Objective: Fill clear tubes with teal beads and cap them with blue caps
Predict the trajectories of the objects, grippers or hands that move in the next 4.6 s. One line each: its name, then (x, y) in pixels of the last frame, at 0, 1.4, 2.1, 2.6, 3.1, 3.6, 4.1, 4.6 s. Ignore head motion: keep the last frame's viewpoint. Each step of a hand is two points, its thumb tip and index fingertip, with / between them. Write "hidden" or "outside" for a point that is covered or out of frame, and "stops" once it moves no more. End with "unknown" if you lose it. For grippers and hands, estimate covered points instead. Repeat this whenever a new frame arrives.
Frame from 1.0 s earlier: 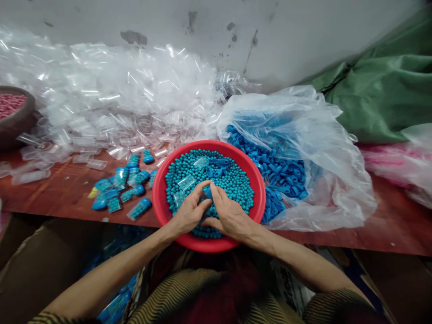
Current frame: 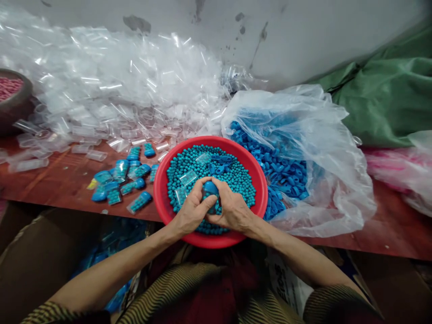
clear bead tube with blue cap: (211, 197) (121, 189) stops
clear plastic tube: (182, 194) (189, 193) (180, 187) (194, 184) (199, 189) (200, 189) (202, 188) (188, 187)
left hand: (216, 196)/(215, 182) (189, 200)/(193, 187) (181, 190)/(181, 184) (201, 190)/(197, 172) (200, 198)/(199, 189) (201, 192)/(198, 182) (208, 198)/(205, 178) (192, 192)/(187, 177)
right hand: (205, 212)/(209, 179) (197, 200)/(194, 195) (188, 184)/(189, 182) (201, 187)/(190, 174) (206, 189)/(199, 190) (201, 166)/(199, 162) (208, 191)/(198, 183) (209, 216)/(197, 219)

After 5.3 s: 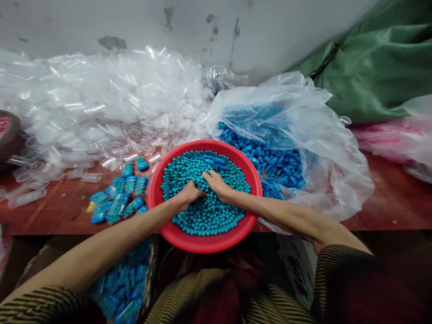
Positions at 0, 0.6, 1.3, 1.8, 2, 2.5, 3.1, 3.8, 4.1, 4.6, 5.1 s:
clear plastic tube: (191, 190) (200, 186) (196, 188) (194, 188) (194, 187) (201, 200) (199, 198) (203, 200) (201, 198) stops
blue plastic cap: hidden hidden hidden hidden hidden (212, 197) (214, 193) (210, 194) (202, 193) (196, 194) (200, 193)
left hand: (209, 191)/(207, 185) (211, 194)/(208, 175) (197, 198)/(196, 182) (198, 193)/(190, 183) (194, 195)/(189, 189) (204, 206)/(202, 201) (207, 202)/(202, 196) (208, 205)/(208, 195) (207, 204)/(204, 183) (204, 198)/(202, 191) (206, 201)/(202, 183)
right hand: (202, 172)/(199, 174) (215, 188)/(198, 173) (208, 185)/(196, 182) (199, 159)/(196, 159) (208, 170)/(206, 167) (218, 201)/(215, 200) (221, 195)/(215, 195) (216, 195)/(215, 198) (211, 194)/(210, 198) (210, 203)/(204, 199) (198, 207)/(195, 186)

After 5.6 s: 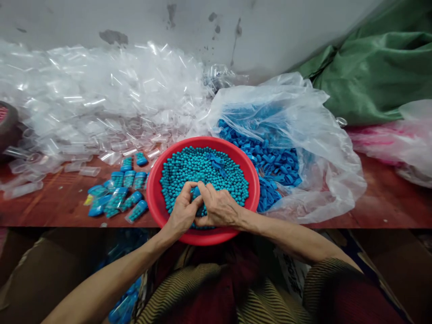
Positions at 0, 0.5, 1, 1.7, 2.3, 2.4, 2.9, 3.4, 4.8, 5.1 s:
clear plastic tube: (198, 200) (138, 189) (122, 198) stops
clear plastic tube: hidden (197, 183) (196, 182) (195, 184) (198, 185) (200, 185) (201, 188) (201, 188) (201, 196) (200, 196)
blue plastic cap: (196, 192) (141, 185) (127, 191) stops
blue plastic cap: hidden hidden hidden (217, 177) (208, 179) (205, 182) (205, 183) (204, 185) (199, 186) (198, 186)
left hand: (207, 194)/(202, 190) (147, 189)/(143, 177) (194, 184)/(186, 184) (198, 187)/(190, 186) (204, 189)/(198, 184) (205, 190)/(200, 185) (205, 191)/(203, 181) (206, 193)/(204, 176) (206, 189)/(205, 182) (205, 189)/(205, 185)
right hand: (192, 216)/(195, 184) (213, 181)/(214, 176) (215, 170)/(217, 167) (218, 181)/(216, 177) (210, 176)/(212, 181) (207, 178)/(211, 183) (207, 181)/(214, 186) (206, 180)/(213, 186) (194, 208)/(198, 179) (193, 210)/(198, 184)

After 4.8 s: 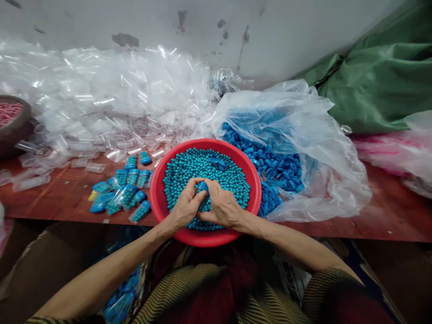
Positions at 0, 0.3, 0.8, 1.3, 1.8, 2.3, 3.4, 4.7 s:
clear plastic tube: (203, 197) (202, 197) (139, 188) (124, 220) stops
blue plastic cap: (202, 187) (201, 187) (141, 185) (129, 212) stops
blue plastic cap: hidden hidden hidden hidden (215, 160) (220, 165) (205, 183) (202, 185)
left hand: (208, 190)/(207, 183) (208, 190)/(207, 186) (147, 186)/(143, 180) (181, 181)/(181, 170) (207, 187)/(203, 186) (207, 188)/(203, 184) stops
right hand: (196, 208)/(201, 180) (195, 210)/(200, 184) (210, 178)/(207, 173) (203, 181)/(202, 174) (216, 166)/(215, 162) (211, 174)/(215, 169) (208, 188)/(208, 187) (209, 190)/(207, 185)

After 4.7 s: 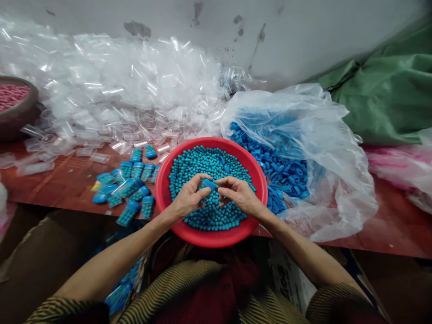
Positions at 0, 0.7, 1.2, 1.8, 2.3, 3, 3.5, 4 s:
clear plastic tube: (207, 189) (207, 192) (207, 191) (205, 195) (136, 179) hidden hidden hidden
blue plastic cap: (209, 184) (209, 187) (207, 183) (203, 185) (138, 176) hidden hidden hidden
clear bead tube with blue cap: (151, 152) (151, 152) (151, 152) (151, 152) (151, 152) (151, 152) (151, 152) (146, 162)
clear bead tube with blue cap: (136, 156) (136, 156) (136, 156) (136, 156) (136, 156) (136, 156) (136, 156) (132, 166)
left hand: (213, 188)/(211, 180) (216, 193)/(218, 183) (213, 187)/(212, 178) (213, 188)/(210, 182) (143, 179)/(138, 170) (150, 190)/(152, 179) (118, 196)/(118, 197) (147, 172)/(146, 163)
right hand: (217, 190)/(214, 185) (201, 208)/(208, 172) (201, 209)/(208, 165) (199, 212)/(201, 177) (206, 202)/(205, 176) (208, 209)/(203, 198) stops

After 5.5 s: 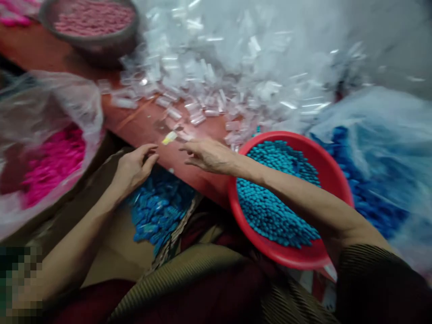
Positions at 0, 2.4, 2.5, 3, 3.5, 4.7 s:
left hand: (158, 157)/(159, 147) (213, 77)/(209, 75) (214, 78)/(210, 75) (213, 87)/(207, 78) unknown
right hand: (187, 161)/(182, 153) (289, 119)/(281, 120) (279, 120)/(273, 122) (271, 123)/(268, 124) (271, 118)/(270, 123) (293, 125)/(292, 132)

